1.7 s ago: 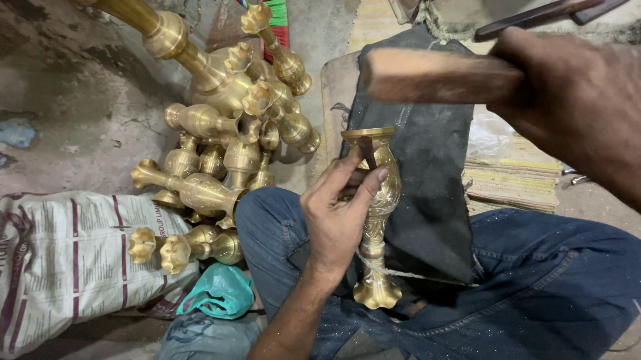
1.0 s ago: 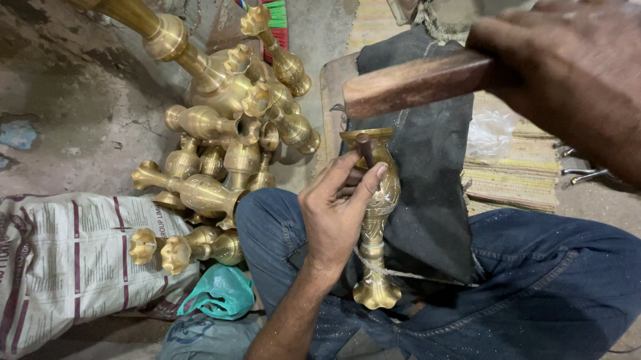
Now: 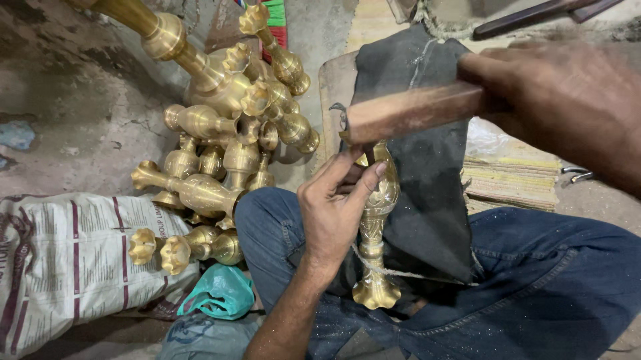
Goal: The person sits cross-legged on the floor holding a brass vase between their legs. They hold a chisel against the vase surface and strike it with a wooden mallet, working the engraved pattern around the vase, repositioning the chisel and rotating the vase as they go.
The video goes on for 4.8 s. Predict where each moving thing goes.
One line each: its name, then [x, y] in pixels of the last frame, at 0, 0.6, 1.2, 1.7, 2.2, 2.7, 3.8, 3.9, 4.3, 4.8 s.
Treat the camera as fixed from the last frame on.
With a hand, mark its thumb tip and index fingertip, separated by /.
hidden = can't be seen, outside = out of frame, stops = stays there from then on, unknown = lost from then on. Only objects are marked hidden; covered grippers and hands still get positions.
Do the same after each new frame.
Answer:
small dark metal chisel: [370, 155] [369, 147] [369, 146] [366, 144] [367, 151] [368, 149] [368, 148] [357, 140] [365, 145] [365, 145]
wooden mallet stick: [426, 109] [474, 38] [436, 94] [437, 72] [420, 103] [426, 102] [427, 105] [432, 92] [441, 47] [428, 81]
left hand: [379, 168]/[365, 143] [380, 168]/[368, 142] [379, 169]/[366, 144] [378, 166]/[364, 143] [379, 165]/[364, 139] [378, 164]/[365, 144] [376, 164]/[366, 137] [371, 158]/[365, 136] [378, 166]/[366, 138] [377, 162]/[366, 144]
right hand: [472, 108]/[476, 78] [478, 100]/[498, 84] [476, 106]/[486, 79] [475, 100]/[478, 64] [469, 95]/[480, 76] [481, 100]/[485, 75] [479, 112]/[484, 79] [480, 101]/[488, 72] [456, 77]/[471, 48] [471, 101]/[483, 77]

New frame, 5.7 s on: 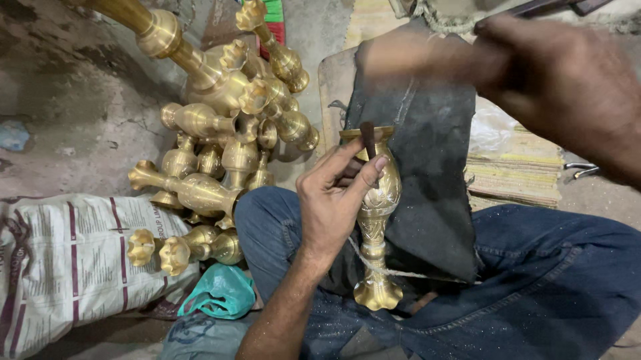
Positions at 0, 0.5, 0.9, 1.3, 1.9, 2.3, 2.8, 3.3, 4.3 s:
wooden mallet stick: [443, 60] [470, 37] [437, 80] [449, 45] [475, 33] [441, 60] [450, 40] [428, 90] [430, 85]
right hand: [474, 90]/[479, 59] [474, 100]/[480, 65] [476, 104]/[473, 62] [492, 88]/[501, 52] [470, 97]/[477, 76] [471, 101]/[468, 55] [476, 80]/[497, 66] [480, 100]/[480, 67] [479, 101]/[484, 70]

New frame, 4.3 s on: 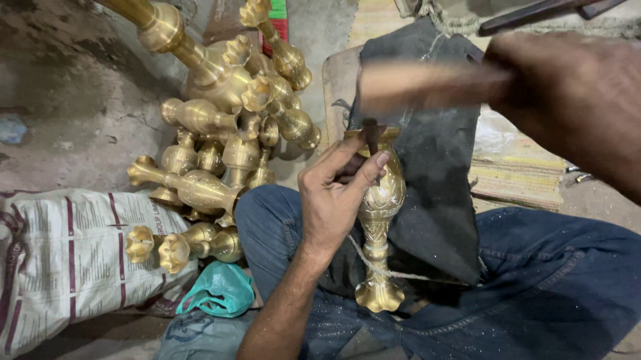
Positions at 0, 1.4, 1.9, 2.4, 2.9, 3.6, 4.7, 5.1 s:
engraved brass vase: [379, 213] [369, 223] [367, 222] [373, 219] [384, 217] [378, 218] stops
small dark metal chisel: [373, 139] [306, 162] [341, 167] [385, 148] [388, 136] [334, 130] [411, 146] [412, 147]
wooden mallet stick: [439, 86] [410, 167] [407, 156] [448, 95] [440, 65] [394, 128] [528, 83] [509, 109]
left hand: [383, 162]/[374, 135] [324, 178]/[319, 154] [358, 181]/[343, 149] [394, 172]/[383, 136] [400, 161]/[392, 135] [358, 145]/[347, 122] [405, 177]/[407, 139] [405, 178]/[403, 141]
right hand: [489, 103]/[494, 72] [387, 234]/[432, 151] [407, 203]/[425, 145] [464, 143]/[477, 103] [485, 95]/[497, 56] [393, 160]/[423, 145] [516, 135]/[538, 111] [519, 147]/[540, 126]

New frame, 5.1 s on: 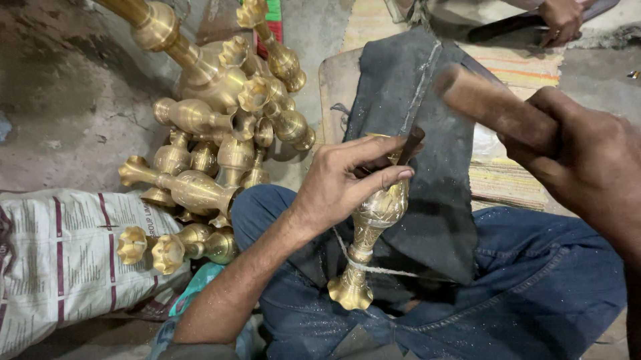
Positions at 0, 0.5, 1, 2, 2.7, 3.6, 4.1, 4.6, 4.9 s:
engraved brass vase: [374, 218] [374, 217] [374, 217] [374, 216] [372, 217] [370, 216] [362, 209] [359, 205] [362, 191]
small dark metal chisel: [411, 146] [408, 145] [408, 140] [408, 141] [405, 146] [404, 151] [297, 178] [315, 161] [343, 141]
wooden mallet stick: [501, 111] [479, 123] [488, 117] [488, 114] [475, 115] [476, 131] [504, 205] [447, 179] [418, 155]
left hand: [404, 176]/[401, 140] [405, 173]/[402, 139] [401, 171]/[401, 137] [401, 171]/[401, 137] [398, 175]/[401, 142] [393, 174]/[395, 141] [308, 180]/[308, 158] [324, 173]/[329, 151] [352, 159]/[353, 140]
right hand: [511, 147]/[531, 127] [523, 156]/[534, 134] [515, 141]/[527, 115] [512, 148]/[518, 129] [500, 142]/[508, 135] [506, 161]/[524, 139] [459, 231]/[480, 219] [397, 218]/[449, 168] [373, 201]/[417, 138]

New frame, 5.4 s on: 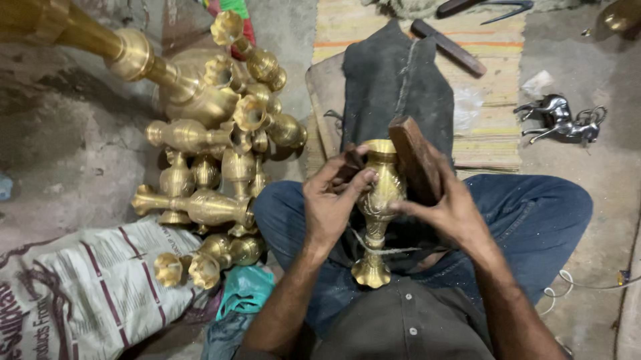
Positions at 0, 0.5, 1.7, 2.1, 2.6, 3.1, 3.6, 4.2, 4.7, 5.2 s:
engraved brass vase: [379, 206] [372, 212] [395, 213] [396, 211] [396, 210] [394, 210] [391, 208] [386, 208] [383, 206] [378, 207]
small dark metal chisel: [357, 160] [349, 148] [417, 167] [417, 165] [421, 162] [420, 163] [420, 163] [416, 166] [416, 167] [407, 166]
wooden mallet stick: [417, 160] [401, 160] [469, 151] [478, 156] [513, 154] [527, 138] [477, 161] [475, 166] [505, 157] [472, 162]
left hand: [368, 173]/[363, 149] [360, 167]/[357, 141] [408, 188]/[412, 160] [408, 186]/[415, 157] [411, 185]/[415, 156] [411, 185]/[416, 158] [409, 185]/[417, 157] [403, 187]/[414, 159] [398, 185]/[411, 160] [394, 182]/[404, 157]
right hand: [391, 208]/[423, 143] [383, 215]/[414, 138] [481, 166]/[495, 149] [502, 165]/[514, 156] [496, 167]/[509, 154] [493, 177]/[512, 158] [503, 183]/[512, 168] [508, 190]/[516, 171] [508, 177]/[522, 164] [498, 182]/[509, 159]

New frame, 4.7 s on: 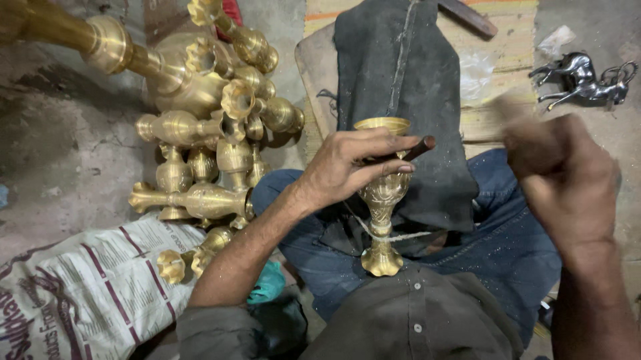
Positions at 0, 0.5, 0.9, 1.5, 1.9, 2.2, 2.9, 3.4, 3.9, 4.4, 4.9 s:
small dark metal chisel: [419, 149] [409, 149] [368, 132] [371, 144] [370, 141] [375, 146] [372, 139] [376, 147] [376, 138] stops
wooden mallet stick: [523, 130] [483, 138] [447, 96] [417, 90] [424, 77] [425, 101] [438, 58] [430, 102] [439, 87] [449, 56] [453, 67]
left hand: [400, 171]/[413, 141] [395, 167]/[405, 138] [379, 154]/[371, 125] [382, 158]/[369, 138] [382, 158]/[366, 135] [384, 159]/[371, 141] [383, 156]/[371, 134] [388, 158]/[377, 136] [384, 159]/[373, 131] stops
right hand: [526, 154]/[542, 137] [514, 159]/[527, 133] [480, 115]/[481, 78] [468, 90]/[470, 56] [457, 96]/[469, 64] [476, 84]/[477, 50] [482, 100]/[488, 69] [488, 91]/[490, 68] [478, 91]/[479, 65] [476, 89]/[483, 71] [485, 85]/[475, 71]

